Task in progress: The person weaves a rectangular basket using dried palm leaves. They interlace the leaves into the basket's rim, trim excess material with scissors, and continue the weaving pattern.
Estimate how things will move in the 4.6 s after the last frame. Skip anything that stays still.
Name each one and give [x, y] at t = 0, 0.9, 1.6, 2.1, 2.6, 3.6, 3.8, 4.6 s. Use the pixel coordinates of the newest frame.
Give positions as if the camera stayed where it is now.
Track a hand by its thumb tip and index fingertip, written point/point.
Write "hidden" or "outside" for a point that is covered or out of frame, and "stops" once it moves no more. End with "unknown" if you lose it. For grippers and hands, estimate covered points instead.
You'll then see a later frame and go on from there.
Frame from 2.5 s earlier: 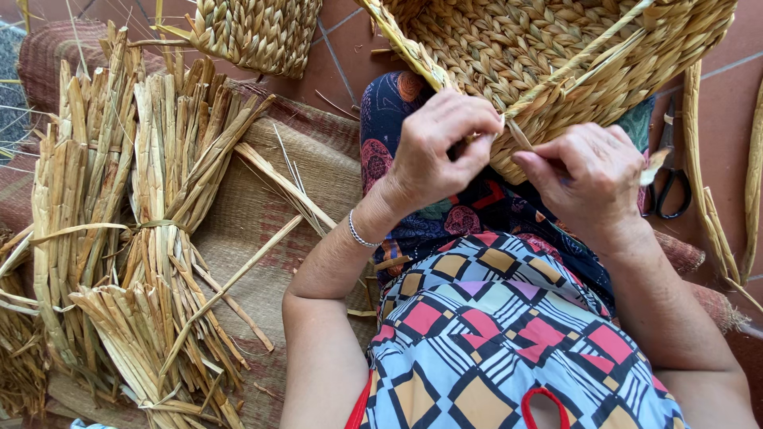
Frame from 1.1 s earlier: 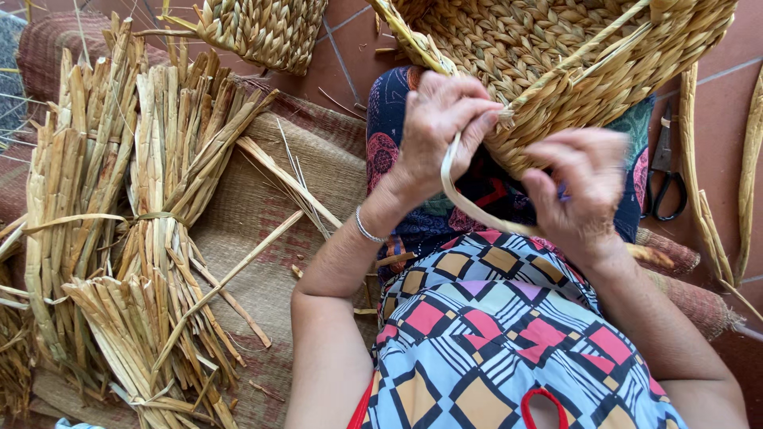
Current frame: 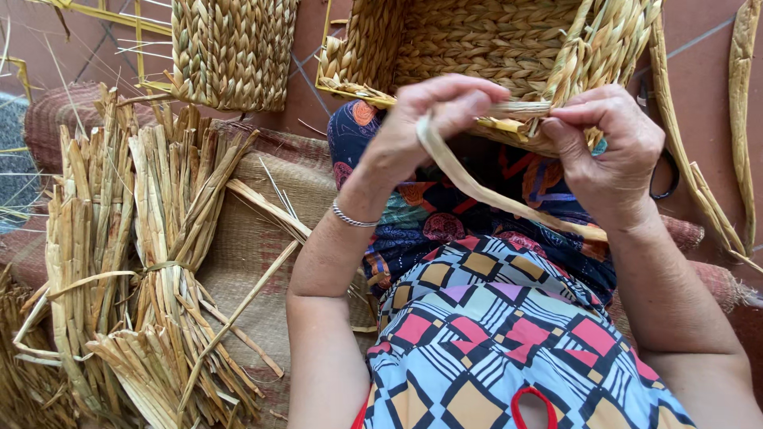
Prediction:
long dried leaf strip: [459, 179] [323, 95] [534, 129] [550, 97] [558, 88] [548, 97] [538, 110] [588, 83]
left hand: [473, 103]/[492, 98] [189, 98]/[155, 80] [494, 111]/[486, 91] [513, 124]/[520, 88] [512, 134]/[510, 124] [513, 128]/[517, 104] [514, 127]/[523, 107] [533, 126]/[529, 100]
right hand: [543, 115]/[561, 115] [546, 124]/[558, 125] [545, 124]/[563, 122] [541, 124]/[555, 113] [534, 133]/[549, 121] [537, 148]/[542, 130] [529, 143]/[541, 132] [596, 167]/[598, 175]

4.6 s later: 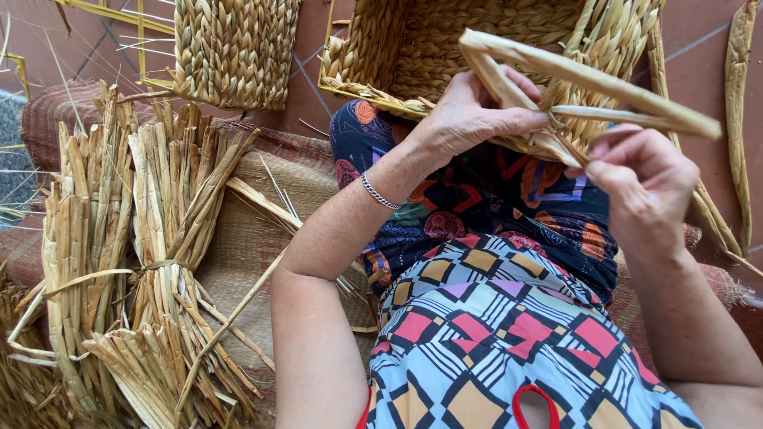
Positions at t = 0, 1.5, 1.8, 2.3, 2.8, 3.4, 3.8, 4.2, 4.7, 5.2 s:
long dried leaf strip: [590, 81] [572, 183] [602, 201] [595, 173] [514, 265] [518, 265] [542, 254] [488, 202] [345, 93] [357, 87]
left hand: [536, 124]/[532, 98] [542, 128]/[521, 131] [540, 142]/[524, 126] [534, 140]/[527, 132] [535, 160]/[522, 138] [526, 174]/[524, 144] [531, 173]/[536, 148] [491, 131]/[497, 119] [307, 78]/[316, 73] [284, 90]/[263, 48]
right hand: [599, 165]/[601, 172] [576, 191]/[579, 180] [567, 189]/[593, 196] [592, 179]/[610, 190] [529, 273]/[527, 257] [552, 135]/[530, 105] [543, 137]/[527, 115] [540, 139]/[523, 124] [549, 131]/[529, 118] [561, 138]/[561, 82]

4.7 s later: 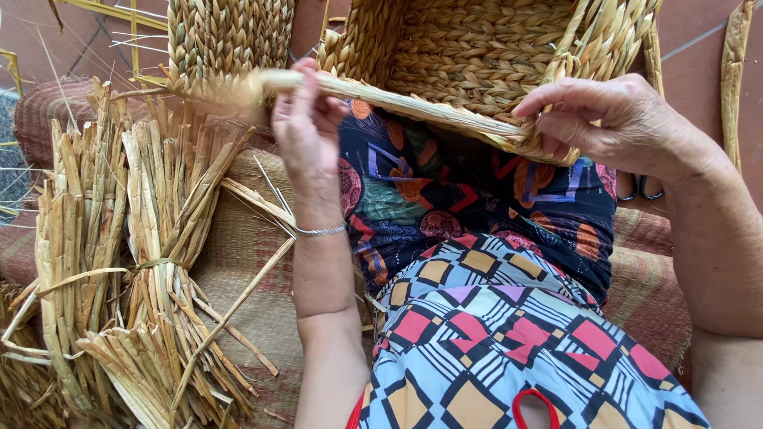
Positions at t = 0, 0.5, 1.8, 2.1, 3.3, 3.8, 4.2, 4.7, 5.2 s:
large rectangular woven basket: [486, 62] [490, 53] [481, 52] [477, 51] [475, 47] [470, 48] [475, 45] [472, 50] [469, 48]
long dried leaf strip: [340, 87] [354, 82] [530, 123] [548, 109] [546, 105] [545, 105] [525, 105] [528, 117] [528, 98]
left hand: [303, 73]/[312, 68] [281, 85]/[260, 44] [502, 129]/[511, 99] [509, 118]/[514, 98] [511, 122]/[511, 111] [517, 120]/[515, 98] [510, 123]/[517, 103] [516, 130]/[523, 98] [513, 122]/[521, 102]
right hand: [543, 124]/[523, 111] [555, 131]/[554, 74] [533, 140]/[536, 89] [532, 136]/[536, 91] [529, 129]/[540, 112] [528, 132]/[545, 109] [531, 135]/[543, 109] [527, 131]/[539, 120] [526, 125]/[538, 118]

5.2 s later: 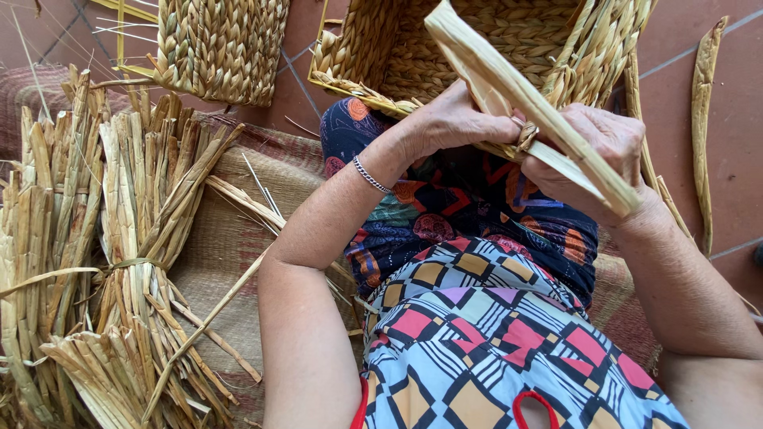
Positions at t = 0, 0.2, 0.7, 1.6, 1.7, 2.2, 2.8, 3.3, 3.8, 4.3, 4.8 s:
large rectangular woven basket: [480, 57] [482, 57] [484, 57] [491, 62] [492, 64] [501, 63] [509, 72] [501, 75] [493, 73] [491, 61] [520, 32]
long dried leaf strip: [534, 110] [545, 86] [553, 131] [633, 216] [626, 216] [621, 197] [570, 199] [560, 225] [504, 248] [481, 162] [507, 6]
left hand: [518, 131]/[524, 113] [512, 128]/[516, 122] [530, 128]/[536, 111] [523, 149]/[527, 118] [519, 156]/[523, 128] [550, 152]/[532, 141] [528, 153]/[515, 144] [523, 149]/[509, 152] [519, 185]/[504, 141] [458, 117]/[459, 92] outside
right hand: [531, 135]/[544, 129] [542, 141]/[553, 136] [567, 168]/[560, 160] [709, 284]/[709, 288] [701, 283]/[704, 284] [635, 196]/[644, 173] [540, 191]/[571, 211] [537, 213]/[564, 235] [496, 265]/[521, 260] [517, 172]/[592, 102] [667, 22]/outside

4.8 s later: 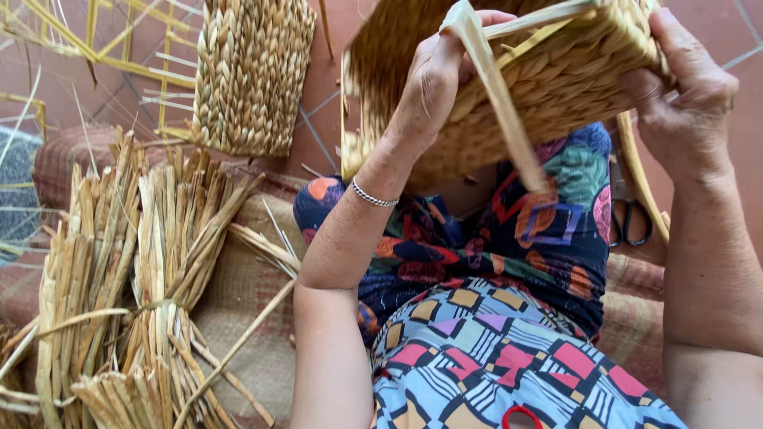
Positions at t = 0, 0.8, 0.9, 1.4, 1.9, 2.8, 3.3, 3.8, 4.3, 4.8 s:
large rectangular woven basket: [501, 83] [547, 113] [550, 116] [536, 119] [532, 127] [517, 127] [517, 125] [512, 123] stops
long dried leaf strip: [483, 66] [492, 78] [392, 17] outside outside outside outside outside [608, 95] [593, 184]
left hand: [451, 20]/[502, 26] outside outside outside outside [585, 16]/outside [581, 21]/outside [594, 47]/outside [591, 50]/outside [590, 48]/[604, 17]
right hand: [625, 73]/[654, 23] [667, 19]/outside [656, 25]/outside [649, 30]/[662, 5] [642, 34]/[659, 10] [613, 36]/[628, 29] [605, 43]/[625, 19] [628, 61]/[642, 64] [632, 281]/[641, 272] [619, 327]/[613, 317]

